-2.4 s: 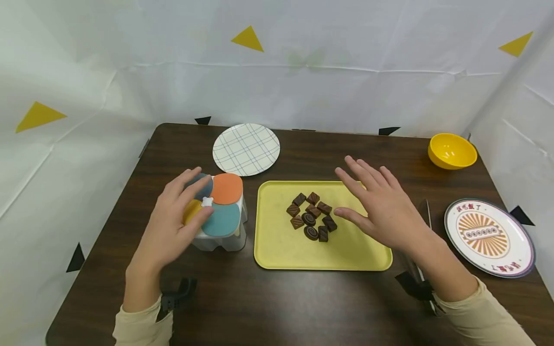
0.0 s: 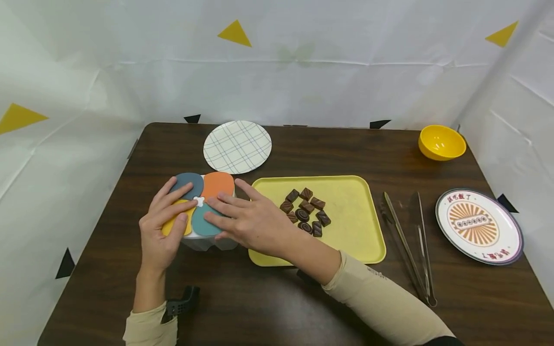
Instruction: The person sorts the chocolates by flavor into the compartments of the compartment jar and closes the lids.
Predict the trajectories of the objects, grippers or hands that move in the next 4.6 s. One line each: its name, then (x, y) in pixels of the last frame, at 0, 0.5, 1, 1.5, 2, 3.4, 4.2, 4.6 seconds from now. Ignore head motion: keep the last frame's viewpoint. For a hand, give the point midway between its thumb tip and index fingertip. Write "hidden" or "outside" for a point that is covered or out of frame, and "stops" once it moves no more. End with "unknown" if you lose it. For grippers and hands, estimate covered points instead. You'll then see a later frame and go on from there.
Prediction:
teal jar lid: (204, 222) (203, 219) (202, 217) (201, 214) (201, 211) (205, 201) stops
left hand: (197, 207) (197, 206) (199, 206) (203, 206) (209, 205) (205, 201) stops
right hand: (216, 223) (215, 220) (217, 215) (213, 209) (215, 206) (220, 197) (257, 192) (317, 192)

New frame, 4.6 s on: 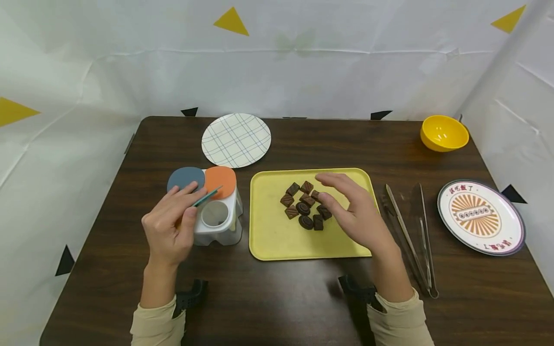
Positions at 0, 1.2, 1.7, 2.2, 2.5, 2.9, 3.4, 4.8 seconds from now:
metal tongs: (415, 239) (413, 228) (413, 227) (414, 227) (414, 225) (394, 223) (372, 228) (362, 228)
right hand: (318, 187) (405, 204) (406, 204) (409, 204) (405, 200) (381, 202) (350, 212) (340, 211)

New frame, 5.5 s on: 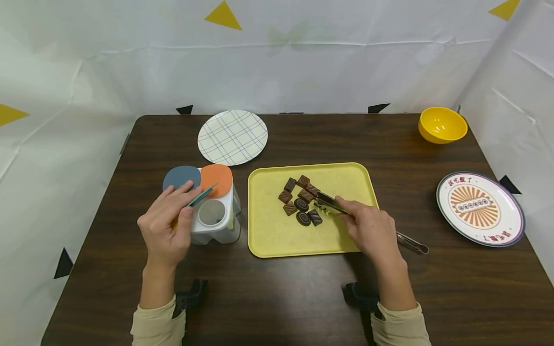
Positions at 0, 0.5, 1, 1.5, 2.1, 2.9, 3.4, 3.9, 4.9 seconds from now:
metal tongs: (364, 220) (366, 220) (365, 213) (349, 206) (302, 210) (268, 206) (267, 207) (267, 207) (327, 203)
dark rectangular chocolate: (324, 203) (325, 201) (324, 192) (301, 189) (246, 201) (212, 206) (212, 209) hidden hidden
right hand: (338, 206) (341, 205) (340, 198) (321, 194) (273, 203) (240, 204) (239, 206) (239, 206) (300, 193)

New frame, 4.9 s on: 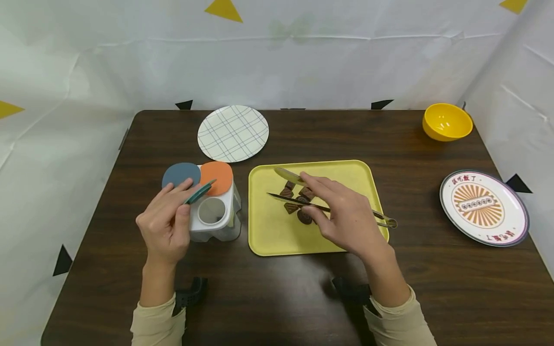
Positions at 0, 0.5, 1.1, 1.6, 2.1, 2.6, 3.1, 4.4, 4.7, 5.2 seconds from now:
metal tongs: (329, 203) (369, 221) (363, 227) (361, 225) (365, 222) (365, 217) (350, 206) (267, 201) stops
dark rectangular chocolate: (318, 217) (318, 217) (318, 217) (315, 215) (319, 212) (318, 203) (301, 198) (214, 208) stops
right hand: (302, 192) (342, 206) (335, 215) (333, 215) (336, 213) (337, 207) (321, 201) (242, 206) stops

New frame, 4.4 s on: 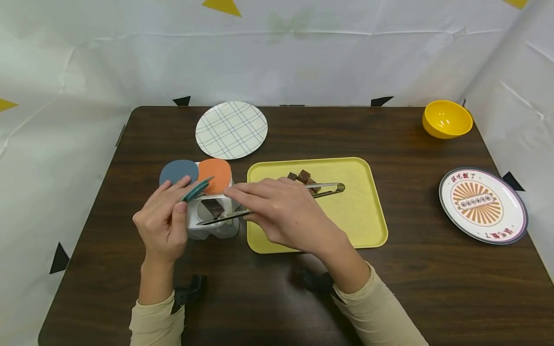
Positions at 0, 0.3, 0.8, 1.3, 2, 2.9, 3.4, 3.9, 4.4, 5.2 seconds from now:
metal tongs: (266, 200) (263, 200) (263, 201) (267, 200) (321, 189) (326, 187) (324, 183) (325, 180) (324, 179) (329, 178)
right hand: (241, 204) (239, 204) (238, 205) (243, 203) (295, 183) (300, 177) (296, 176) (296, 175) (296, 174) (297, 170)

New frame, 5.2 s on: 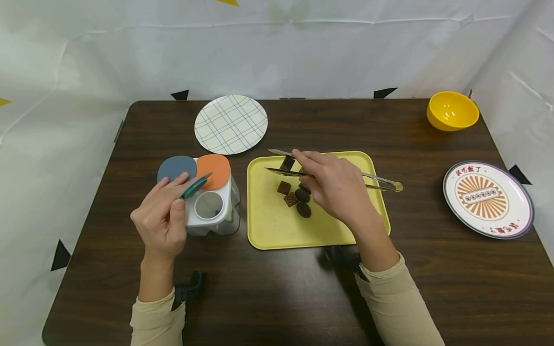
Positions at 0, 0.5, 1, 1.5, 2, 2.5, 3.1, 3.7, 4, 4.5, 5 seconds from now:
metal tongs: (331, 174) (318, 185) (284, 196) (261, 202) (257, 200) (256, 200) (254, 201) (258, 202) (272, 197) (338, 177) (398, 184)
dark rectangular chocolate: (287, 164) (266, 178) (231, 200) (211, 208) (209, 206) (209, 206) hidden hidden hidden hidden hidden
right hand: (297, 166) (284, 181) (252, 199) (233, 206) (230, 204) (230, 205) (232, 205) (237, 205) (249, 197) (316, 165) (384, 162)

